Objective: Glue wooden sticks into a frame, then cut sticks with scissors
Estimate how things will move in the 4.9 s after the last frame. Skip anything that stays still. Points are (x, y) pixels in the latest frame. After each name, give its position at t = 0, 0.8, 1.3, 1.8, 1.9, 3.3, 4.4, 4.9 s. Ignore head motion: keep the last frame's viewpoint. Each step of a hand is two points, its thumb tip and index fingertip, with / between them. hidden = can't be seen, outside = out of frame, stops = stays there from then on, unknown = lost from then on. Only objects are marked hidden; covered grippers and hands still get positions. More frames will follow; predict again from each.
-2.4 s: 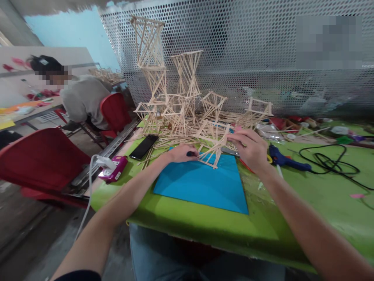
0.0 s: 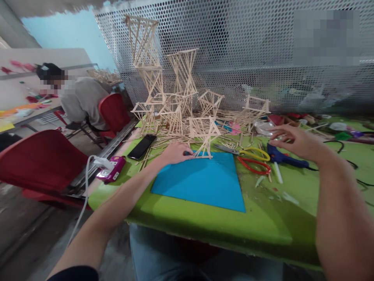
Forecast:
blue hot glue gun: (282, 157) (272, 149) (264, 143) (223, 164) (217, 166) (212, 166) (225, 161) (269, 140)

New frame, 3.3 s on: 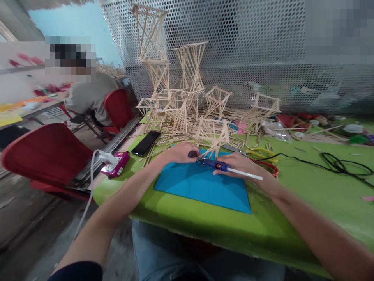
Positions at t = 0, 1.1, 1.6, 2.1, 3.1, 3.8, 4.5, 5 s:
blue hot glue gun: (219, 165) (233, 161) (280, 141) (289, 155) stops
right hand: (214, 174)/(216, 167) (227, 168)/(232, 166) (268, 148)/(277, 146) (276, 136)/(276, 133) (230, 141)/(225, 136) (233, 140)/(225, 139) stops

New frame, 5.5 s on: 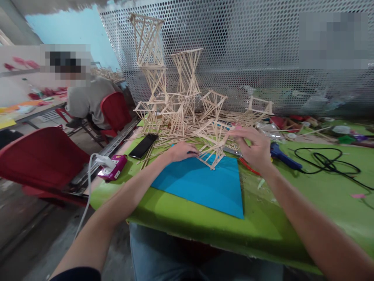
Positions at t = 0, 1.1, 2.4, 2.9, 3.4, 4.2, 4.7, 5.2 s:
twisted wooden stick frame: (214, 144) (217, 139) (224, 138) (217, 131) (224, 136) (222, 137) (215, 132) (222, 129)
left hand: (198, 156)/(199, 157) (194, 146)/(196, 147) (195, 156)/(202, 138) (203, 149)/(199, 133) (208, 152)/(203, 134) (192, 147)/(199, 145) (196, 147)/(199, 144) (198, 150)/(203, 148)
right hand: (237, 136)/(229, 135) (254, 132)/(249, 132) unknown

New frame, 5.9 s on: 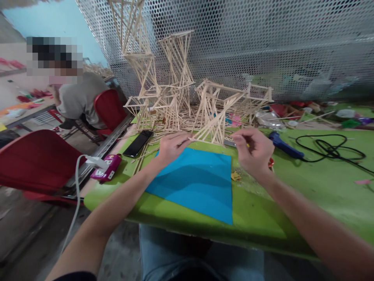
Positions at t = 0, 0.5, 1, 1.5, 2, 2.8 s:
twisted wooden stick frame: (214, 115) (216, 112) (228, 116) (232, 117) (212, 109) (225, 122)
left hand: (192, 141)/(194, 140) (190, 140)/(188, 140) (196, 150)/(200, 142) (198, 151)/(204, 146) (181, 131)/(190, 129) (188, 135)/(190, 135)
right hand: (234, 136)/(231, 138) (235, 131)/(230, 131) (222, 137)/(225, 141) (225, 137)/(228, 143) (242, 125)/(239, 135) (222, 141)/(228, 138)

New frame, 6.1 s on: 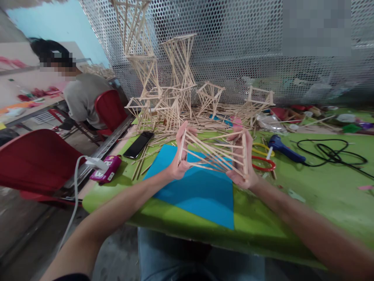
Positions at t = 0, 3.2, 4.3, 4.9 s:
left hand: (186, 158)/(187, 135) (197, 183)/(189, 125) (198, 186)/(192, 125) (196, 187)/(194, 128)
right hand: (223, 174)/(239, 131) (232, 137)/(233, 145) (233, 141)/(228, 142) (230, 143)/(227, 144)

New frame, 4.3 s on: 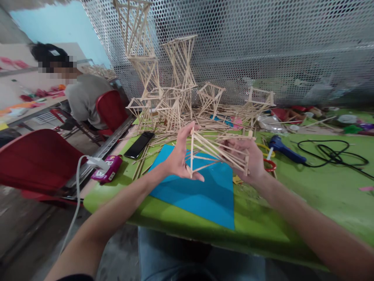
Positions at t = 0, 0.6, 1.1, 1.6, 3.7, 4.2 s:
twisted wooden stick frame: (219, 153) (217, 155) (216, 154) (216, 155) (210, 164) (209, 164)
right hand: (233, 141)/(229, 143) (230, 143)/(228, 144) (228, 145)/(224, 142) (227, 146)/(223, 143) (218, 187)/(229, 141) (218, 185)/(228, 143)

